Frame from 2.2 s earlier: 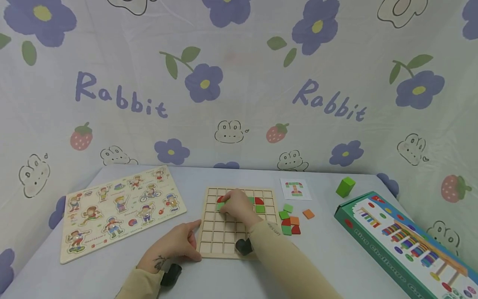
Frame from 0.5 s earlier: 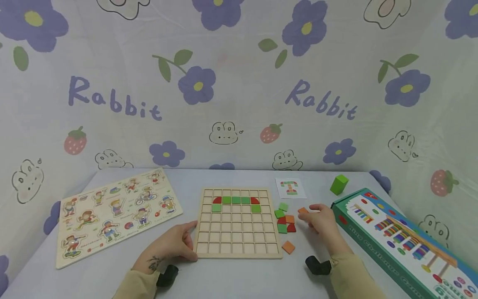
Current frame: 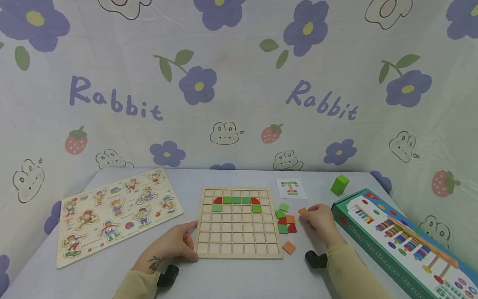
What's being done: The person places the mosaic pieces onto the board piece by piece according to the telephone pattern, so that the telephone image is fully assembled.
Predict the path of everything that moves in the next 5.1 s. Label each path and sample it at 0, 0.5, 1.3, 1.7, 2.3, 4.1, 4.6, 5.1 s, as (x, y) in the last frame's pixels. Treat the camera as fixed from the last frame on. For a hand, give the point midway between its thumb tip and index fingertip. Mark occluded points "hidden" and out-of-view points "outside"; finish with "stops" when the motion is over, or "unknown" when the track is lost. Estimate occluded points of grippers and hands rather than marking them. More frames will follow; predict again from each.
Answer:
orange square tile: (303, 212) (302, 209) (244, 195) (239, 204) (236, 207) stops
orange square tile: (291, 219) (291, 219) (291, 219) (291, 219) (291, 219) (291, 219) (291, 218) (281, 203)
right hand: (303, 209) (301, 206) (249, 191) (242, 199) (241, 202) (294, 214) (294, 214) (283, 200)

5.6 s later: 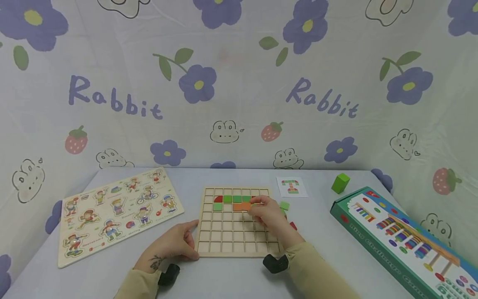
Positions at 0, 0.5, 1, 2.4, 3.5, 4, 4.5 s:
orange square tile: (246, 206) (240, 214) stops
orange square tile: hidden hidden hidden (290, 246) (292, 235) (271, 218) (243, 217)
right hand: (253, 202) (246, 207) (244, 209) (293, 239) (292, 230) (274, 214) (250, 212)

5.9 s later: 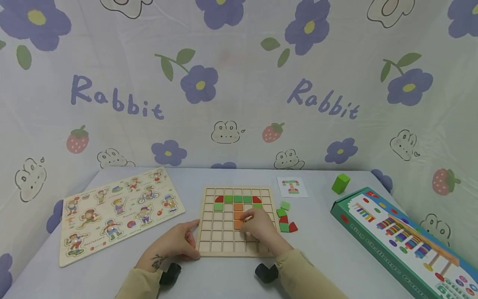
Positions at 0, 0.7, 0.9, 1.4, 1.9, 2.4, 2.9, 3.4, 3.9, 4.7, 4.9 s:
red quarter-circle tile: (293, 227) (293, 227) (293, 227) (292, 227) (293, 228) (287, 212) (269, 208) (253, 220) (248, 224) stops
right hand: (245, 216) (287, 203) (291, 210) (292, 220) (295, 222) (286, 201) (270, 201) (257, 211) (253, 217) (256, 214) (268, 206)

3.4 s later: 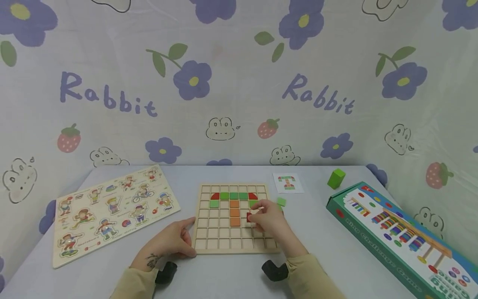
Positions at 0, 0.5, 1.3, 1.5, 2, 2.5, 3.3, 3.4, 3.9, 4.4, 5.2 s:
red quarter-circle tile: (280, 216) (280, 216) (280, 216) (279, 215) (277, 215) (277, 216) (255, 198) (244, 200) (225, 213) (223, 220) (223, 223)
right hand: (253, 208) (249, 214) (252, 211) (264, 202) (281, 209) (280, 210) (258, 196) (249, 197) (233, 205) (230, 213) (229, 215)

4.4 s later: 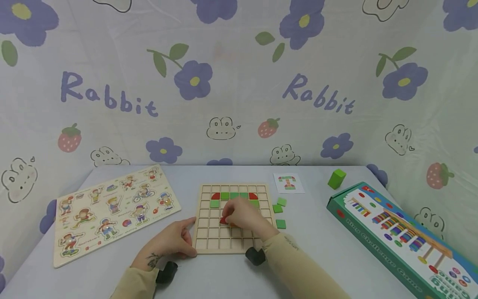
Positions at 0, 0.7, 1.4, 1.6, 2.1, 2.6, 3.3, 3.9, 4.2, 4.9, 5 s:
green square tile: (281, 223) (281, 223) (281, 223) (281, 223) (280, 223) (282, 224) (254, 224) (246, 231) stops
right hand: (231, 213) (230, 215) (264, 196) (278, 201) (283, 214) (285, 218) (258, 213) (252, 220) (252, 222) (285, 190) (286, 192)

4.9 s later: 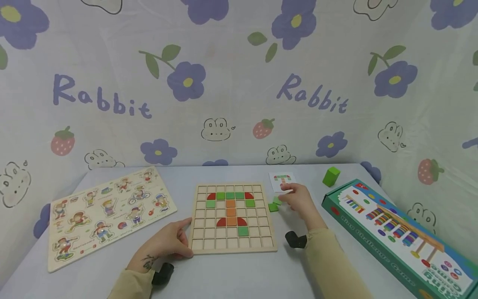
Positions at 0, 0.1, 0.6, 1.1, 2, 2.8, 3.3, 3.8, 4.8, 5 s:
light green square tile: (276, 200) (276, 200) (276, 200) (278, 201) (231, 213) (231, 231) stops
bright green square tile: (273, 207) (273, 207) (273, 207) (273, 207) (273, 207) (273, 207) (273, 207) (273, 209) (262, 191) (245, 198)
right hand: (280, 189) (281, 191) (281, 196) (281, 197) (236, 208) (237, 223) (269, 193) (276, 203) (265, 189) (250, 195)

